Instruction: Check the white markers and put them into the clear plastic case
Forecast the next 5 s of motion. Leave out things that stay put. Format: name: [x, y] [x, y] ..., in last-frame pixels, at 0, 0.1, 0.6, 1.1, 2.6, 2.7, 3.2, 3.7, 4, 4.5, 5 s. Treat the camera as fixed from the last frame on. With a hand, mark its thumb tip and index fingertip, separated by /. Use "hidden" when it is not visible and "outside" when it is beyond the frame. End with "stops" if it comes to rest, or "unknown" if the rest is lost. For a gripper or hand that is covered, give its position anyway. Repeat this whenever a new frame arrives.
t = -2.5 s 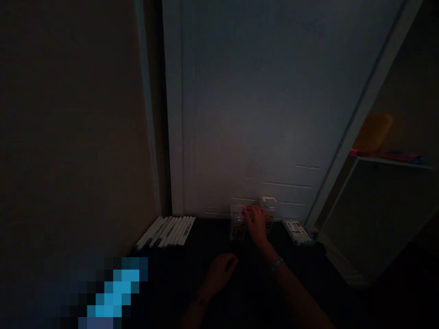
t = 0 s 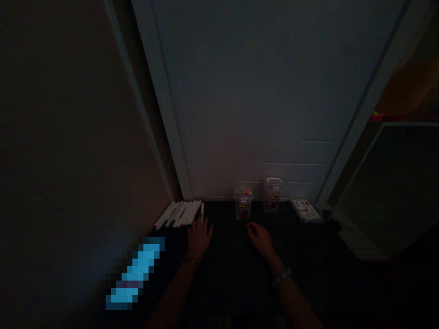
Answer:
white marker: [202, 213] [205, 214] [204, 222] [218, 221] [240, 221] [239, 221] [239, 225] [241, 224] stops
left hand: [211, 227]/[209, 219] [211, 227]/[210, 220] [209, 230]/[209, 221] [207, 223]/[208, 218] [226, 220]/[229, 220] [225, 220]/[228, 221] [225, 220]/[229, 224] [227, 221]/[231, 223] [227, 221]/[230, 223] [227, 221]/[229, 225] [226, 221]/[227, 229]
right hand: [250, 229]/[246, 227] [250, 229]/[246, 227] [250, 230]/[246, 227] [250, 229]/[246, 227] [257, 221]/[254, 220] [257, 220]/[254, 221] [257, 221]/[255, 228] [259, 219]/[253, 224] [256, 221]/[253, 221] [257, 220]/[253, 220] [256, 222]/[255, 217]

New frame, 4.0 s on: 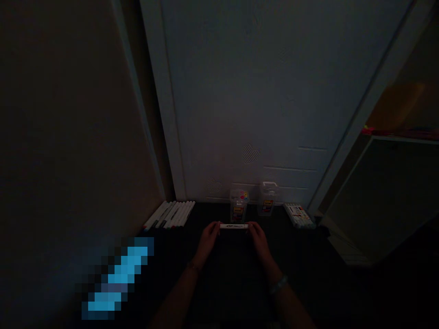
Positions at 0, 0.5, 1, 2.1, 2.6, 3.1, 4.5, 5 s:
left hand: [221, 223]/[224, 226] [221, 223]/[223, 228] [220, 223]/[221, 232] [222, 224]/[222, 235] [223, 225]/[223, 236] [224, 225]/[224, 236] [224, 226]/[225, 233] [224, 226]/[225, 232]

